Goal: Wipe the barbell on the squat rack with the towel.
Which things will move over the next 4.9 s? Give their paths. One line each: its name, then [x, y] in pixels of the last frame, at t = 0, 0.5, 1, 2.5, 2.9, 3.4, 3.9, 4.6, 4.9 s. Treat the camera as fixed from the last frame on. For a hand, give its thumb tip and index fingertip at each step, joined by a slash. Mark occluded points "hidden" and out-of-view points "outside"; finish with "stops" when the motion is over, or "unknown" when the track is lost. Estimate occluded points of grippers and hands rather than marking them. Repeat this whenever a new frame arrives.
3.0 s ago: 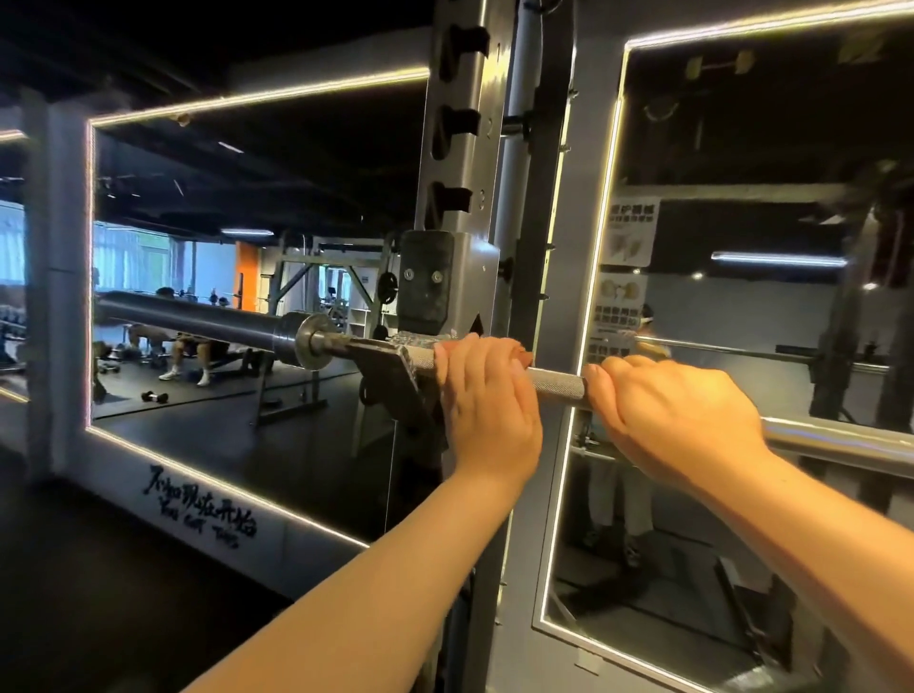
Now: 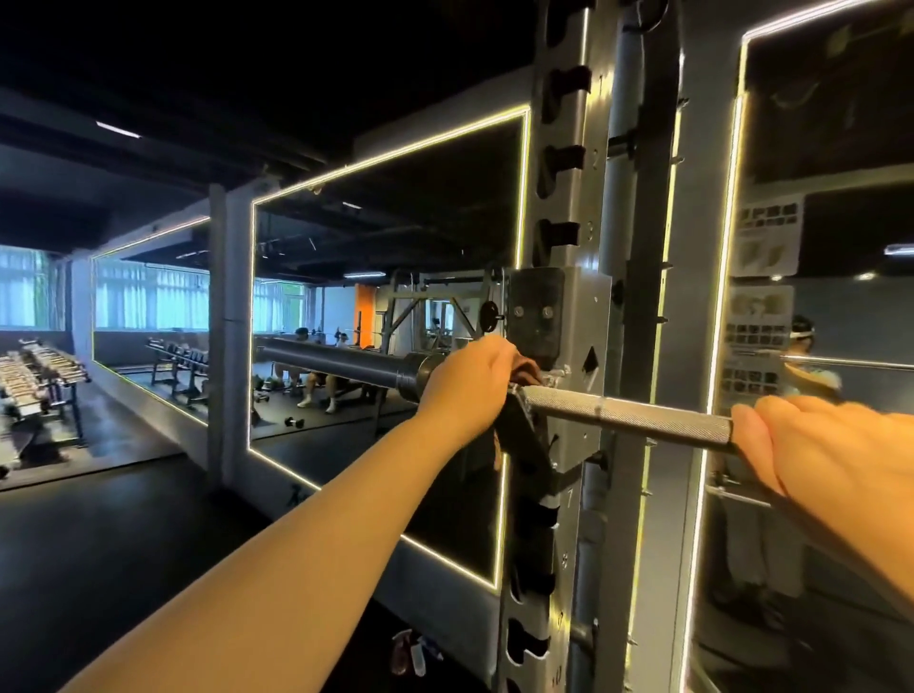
reddish-brown towel: hidden hidden [449, 369] [394, 355] [400, 357] [395, 356] [399, 361] [378, 351] [376, 357]

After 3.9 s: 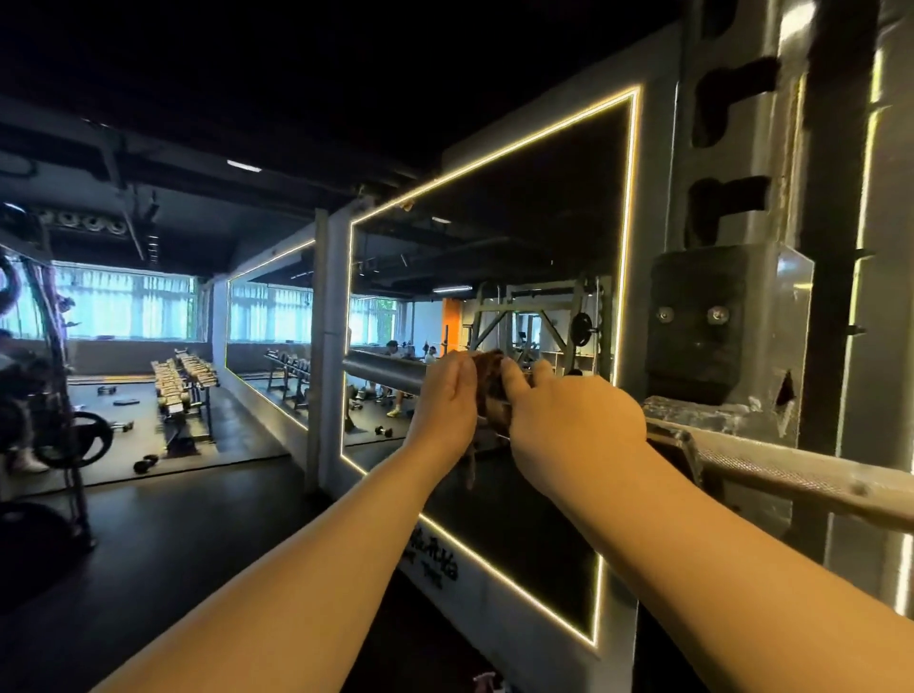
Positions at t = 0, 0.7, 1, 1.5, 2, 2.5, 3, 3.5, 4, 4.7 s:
reddish-brown towel: [488, 383] [462, 369] [460, 376] [464, 382] [463, 375] [444, 370] [434, 370] [449, 371] [445, 370] [432, 366]
left hand: [472, 359]/[489, 371] [453, 357]/[476, 362] [446, 376]/[462, 358] [448, 375]/[459, 367] [458, 383]/[461, 364] [440, 378]/[450, 360] [424, 376]/[437, 366] [431, 369]/[449, 360] [432, 369]/[447, 364] [420, 362]/[430, 359]
right hand: [525, 406]/[509, 340] [468, 374]/[488, 395] [468, 378]/[486, 400] [463, 378]/[487, 400] [464, 376]/[490, 401] [461, 378]/[483, 392] [458, 387]/[478, 387] [462, 389]/[480, 384] [465, 396]/[483, 396] [469, 394]/[484, 393]

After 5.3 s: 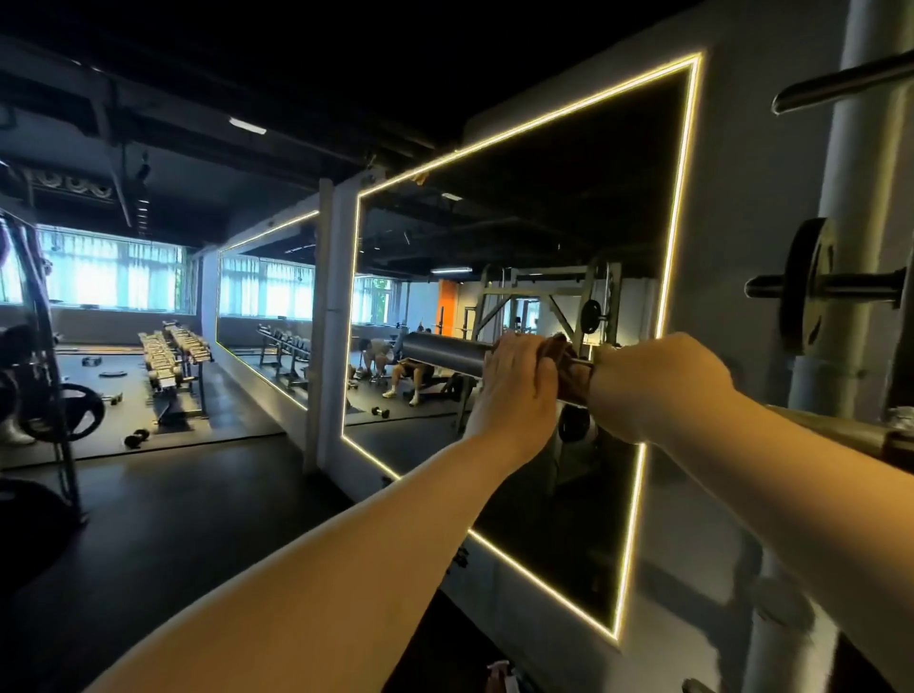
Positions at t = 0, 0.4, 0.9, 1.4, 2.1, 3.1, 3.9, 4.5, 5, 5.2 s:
reddish-brown towel: [554, 360] [532, 349] [541, 353] [536, 358] [518, 351] [504, 353] [471, 343] [454, 340] [443, 338] [453, 344]
left hand: [549, 363]/[554, 351] [528, 359]/[535, 348] [529, 361]/[538, 350] [525, 369]/[535, 354] [503, 341]/[512, 347] [494, 346]/[502, 348] [459, 339]/[459, 345] [441, 325]/[450, 340] [427, 327]/[439, 338] [441, 345]/[455, 340]
right hand: [593, 388]/[610, 382] [589, 387]/[605, 372] [573, 385]/[592, 384] [565, 380]/[580, 375] [545, 383]/[558, 360] [518, 380]/[525, 366] [496, 374]/[493, 352] [497, 369]/[485, 343] stops

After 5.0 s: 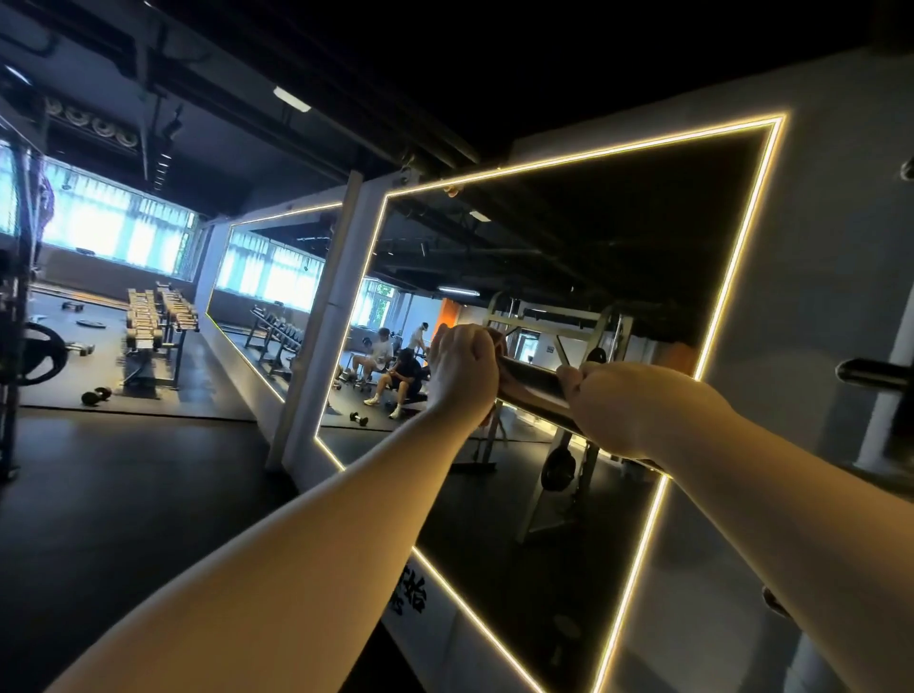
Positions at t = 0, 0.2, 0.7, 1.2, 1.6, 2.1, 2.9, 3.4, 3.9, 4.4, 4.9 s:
reddish-brown towel: [494, 354] [512, 365] [551, 376] [471, 357] [446, 360] [497, 381] [557, 394] [617, 426] [789, 457] [726, 510] [678, 417]
left hand: [476, 336]/[488, 353] [498, 363]/[513, 360] [534, 368]/[546, 372] [488, 355]/[449, 341] [466, 355]/[432, 344] [525, 382]/[468, 359] [581, 405]/[521, 375] [665, 426]/[596, 419] [830, 502]/[788, 420] [768, 508]/[745, 443] [670, 399]/[672, 408]
right hand: [571, 412]/[554, 370] [572, 411]/[554, 377] [574, 421]/[564, 396] [569, 406]/[561, 368] [568, 413]/[558, 373] [563, 410]/[559, 387] [673, 446]/[655, 388] [724, 435]/[726, 470] [778, 304]/[716, 383] [748, 371]/[724, 398] [704, 455]/[708, 453]

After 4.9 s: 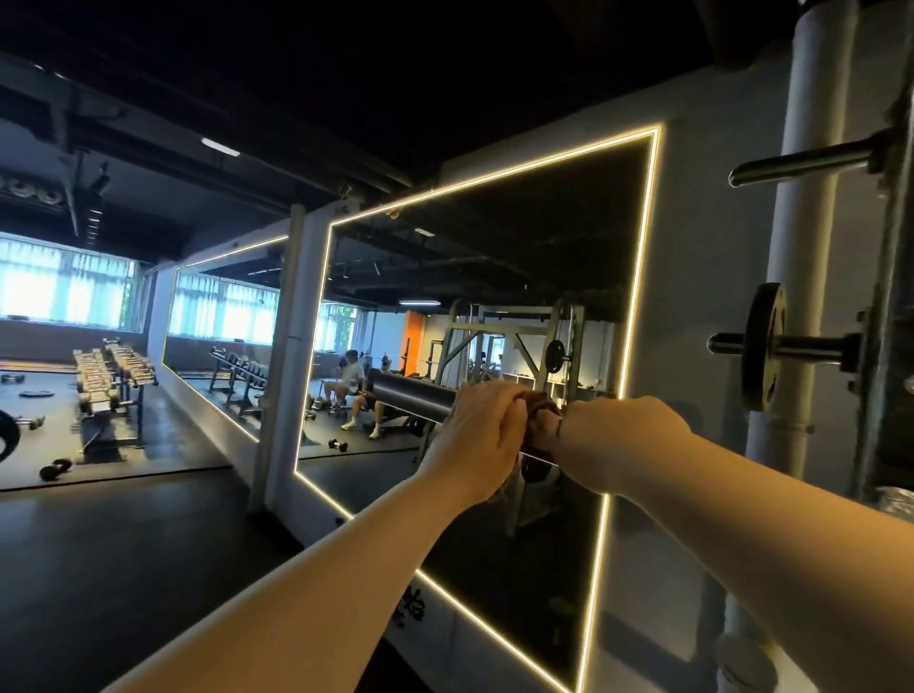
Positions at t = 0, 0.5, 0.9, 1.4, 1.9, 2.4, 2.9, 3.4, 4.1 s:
reddish-brown towel: [531, 414] [489, 404] [417, 387] [510, 414] [589, 425] [636, 466] [809, 513] outside outside
left hand: [522, 403]/[530, 408] [477, 385]/[478, 408] [410, 360]/[411, 379] [503, 401]/[517, 404] [583, 414]/[596, 414] [627, 420]/[631, 430] [807, 477]/[780, 468] outside outside
right hand: [549, 439]/[559, 436] [519, 426]/[540, 432] [514, 418]/[520, 412] [536, 446]/[535, 428] [602, 407]/[618, 399] [632, 488]/[668, 399] [758, 665]/[763, 642] outside outside

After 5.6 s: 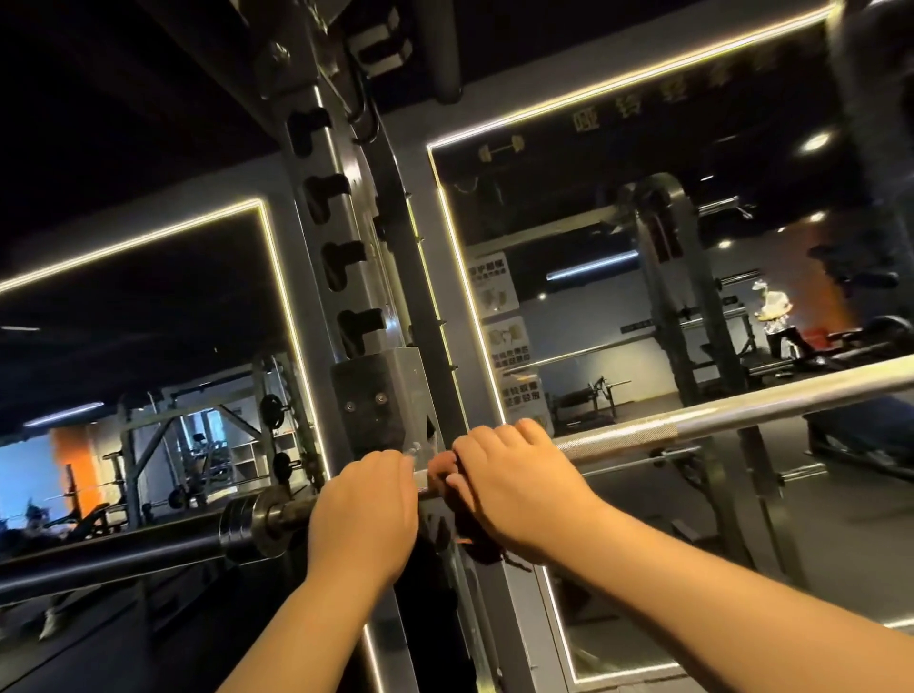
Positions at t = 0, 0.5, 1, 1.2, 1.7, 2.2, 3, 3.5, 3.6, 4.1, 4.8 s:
reddish-brown towel: [460, 497] [501, 477] [514, 485] [536, 477] [557, 470] [607, 463] [590, 466] [589, 467] [617, 466] [581, 467] [628, 447]
left hand: [403, 461]/[405, 495] [403, 462]/[405, 487] [407, 473]/[404, 482] [405, 467]/[401, 477] [405, 468]/[407, 482] [488, 461]/[488, 480] [492, 457]/[489, 477] [487, 460]/[488, 478] [492, 461]/[493, 476] [547, 444]/[546, 464] [549, 445]/[548, 458]
right hand: [455, 466]/[465, 454] [493, 467]/[505, 430] [504, 474]/[502, 434] [527, 456]/[536, 428] [564, 473]/[559, 424] [602, 442]/[595, 419] [582, 449]/[580, 425] [587, 446]/[585, 424] [605, 441]/[598, 423] [587, 464]/[573, 433] [631, 424]/[631, 403]

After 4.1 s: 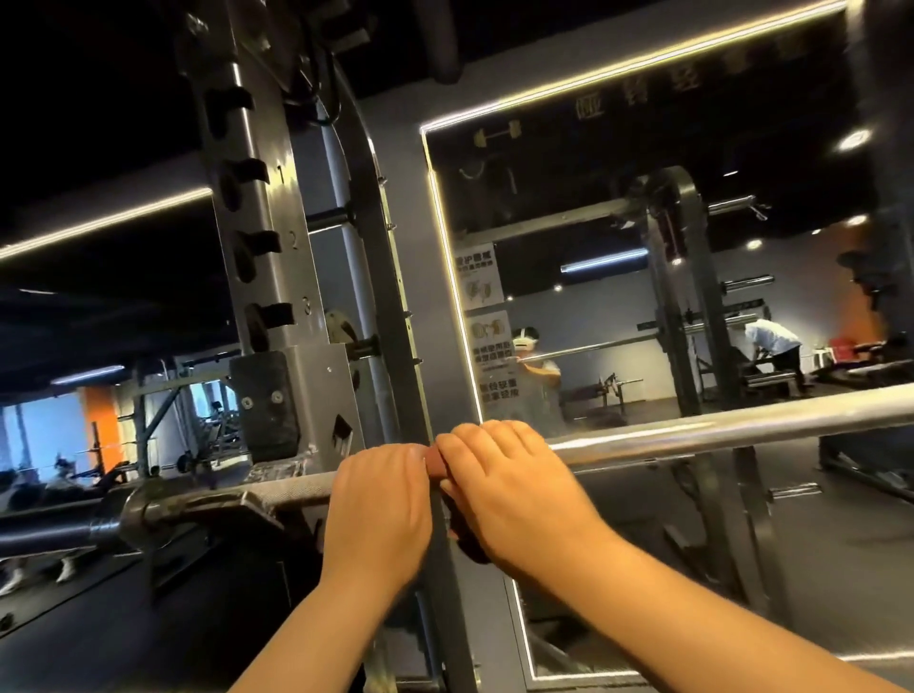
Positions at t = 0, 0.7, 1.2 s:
reddish-brown towel: [451, 489] [504, 472] [522, 474]
left hand: [420, 462]/[427, 480] [421, 462]/[428, 475] [412, 450]/[424, 457]
right hand: [452, 487]/[454, 451] [503, 449]/[521, 424] [525, 470]/[527, 413]

